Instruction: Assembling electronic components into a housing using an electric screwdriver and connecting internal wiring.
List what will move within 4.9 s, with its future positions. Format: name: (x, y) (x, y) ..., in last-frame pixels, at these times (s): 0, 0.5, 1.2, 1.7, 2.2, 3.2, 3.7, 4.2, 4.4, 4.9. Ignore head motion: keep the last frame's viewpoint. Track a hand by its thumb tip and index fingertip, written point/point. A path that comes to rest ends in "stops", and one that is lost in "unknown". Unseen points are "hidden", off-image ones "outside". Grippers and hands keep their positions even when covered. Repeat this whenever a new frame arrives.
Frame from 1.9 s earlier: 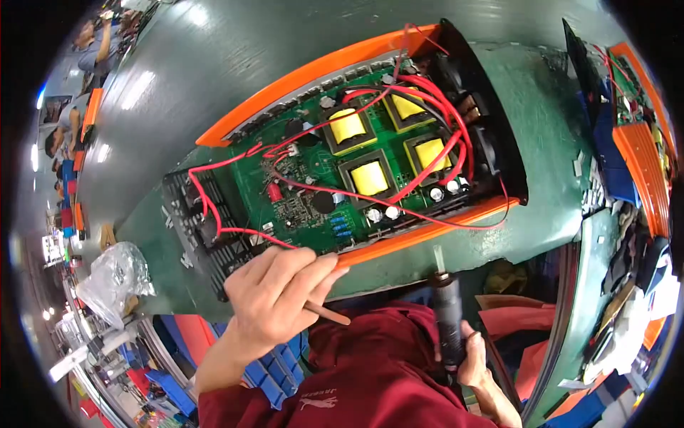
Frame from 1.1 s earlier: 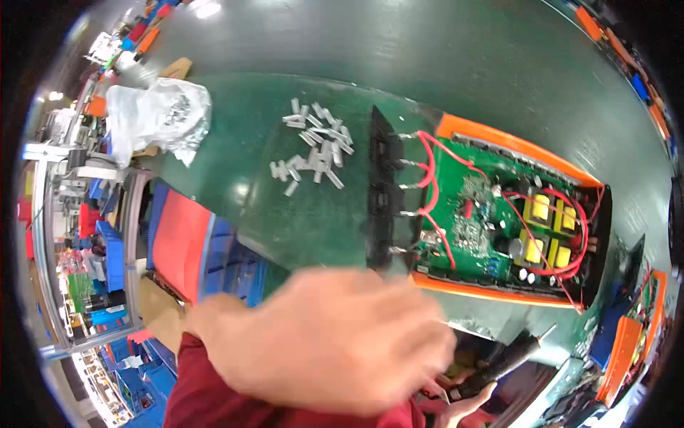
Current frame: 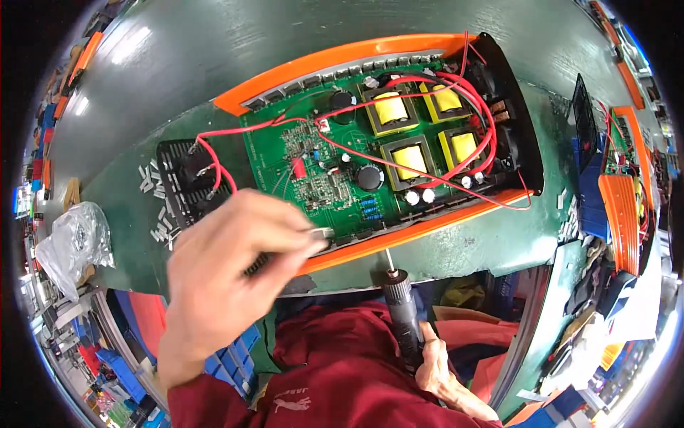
black electric screwdriver: (403, 316) (398, 315) (405, 323) (406, 326) (421, 323) (386, 314) (383, 312) (388, 322) (386, 329) (391, 335)
small metal clip: (321, 233) (388, 182) hidden hidden hidden hidden hidden hidden hidden hidden
small metal clip: hidden hidden hidden hidden hidden (164, 204) (281, 244) hidden hidden hidden
left hand: (299, 241)/(288, 233) (358, 233)/(368, 220) (356, 235)/(362, 223) (358, 268)/(367, 237) (375, 266)/(370, 237) (153, 213)/(152, 208) (277, 267)/(269, 237) (333, 238)/(341, 226) (327, 244)/(345, 233) (334, 245)/(347, 233)
right hand: (431, 343)/(401, 333) (426, 340)/(399, 326) (445, 327)/(383, 344) (437, 335)/(390, 341) (444, 322)/(384, 348) (414, 345)/(392, 320) (412, 339)/(387, 312) (419, 343)/(380, 336) (418, 347)/(378, 348) (418, 351)/(378, 351)

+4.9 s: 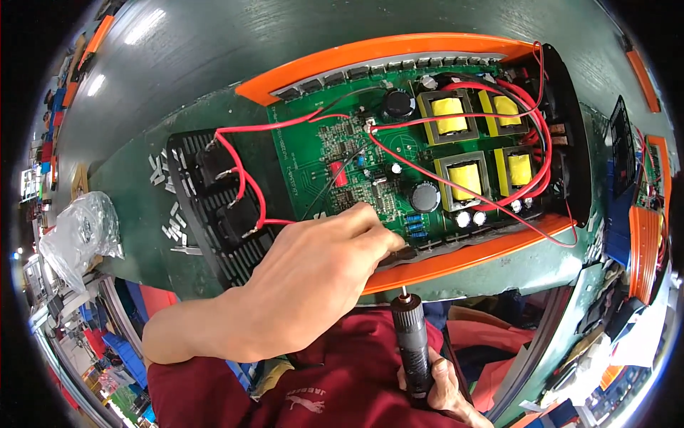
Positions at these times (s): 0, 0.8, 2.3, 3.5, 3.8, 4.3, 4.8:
orange inverter housing with circuit board: (422, 160) (422, 160) (422, 160) (422, 160) (422, 160) (409, 154) (430, 82)
black electric screwdriver: (413, 345) (441, 313) (386, 320) (379, 342) (384, 326) (451, 334) (539, 286)
black vented socket panel: (217, 203) (217, 203) (217, 203) (217, 203) (217, 203) (241, 216) (420, 236)
left hand: (371, 260)/(386, 248) (308, 237)/(302, 217) (331, 253)/(335, 238) (326, 268)/(345, 258) (464, 104)/(481, 88) (538, 160)/(534, 107) (469, 2)/outside
right hand: (439, 364)/(397, 358) (459, 328)/(429, 322) (406, 347)/(394, 321) (403, 349)/(356, 349) (403, 351)/(387, 329) (462, 350)/(434, 340) (512, 318)/(531, 295)

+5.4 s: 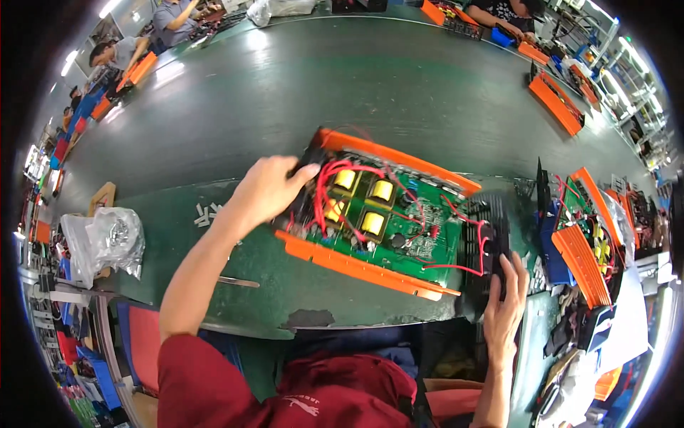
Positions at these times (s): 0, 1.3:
orange inverter housing with circuit board: (379, 214) (368, 232)
black vented socket panel: (484, 255) (473, 227)
left hand: (312, 169)/(289, 182) (283, 253)/(269, 222)
right hand: (497, 281)/(505, 260) (434, 235)/(429, 218)

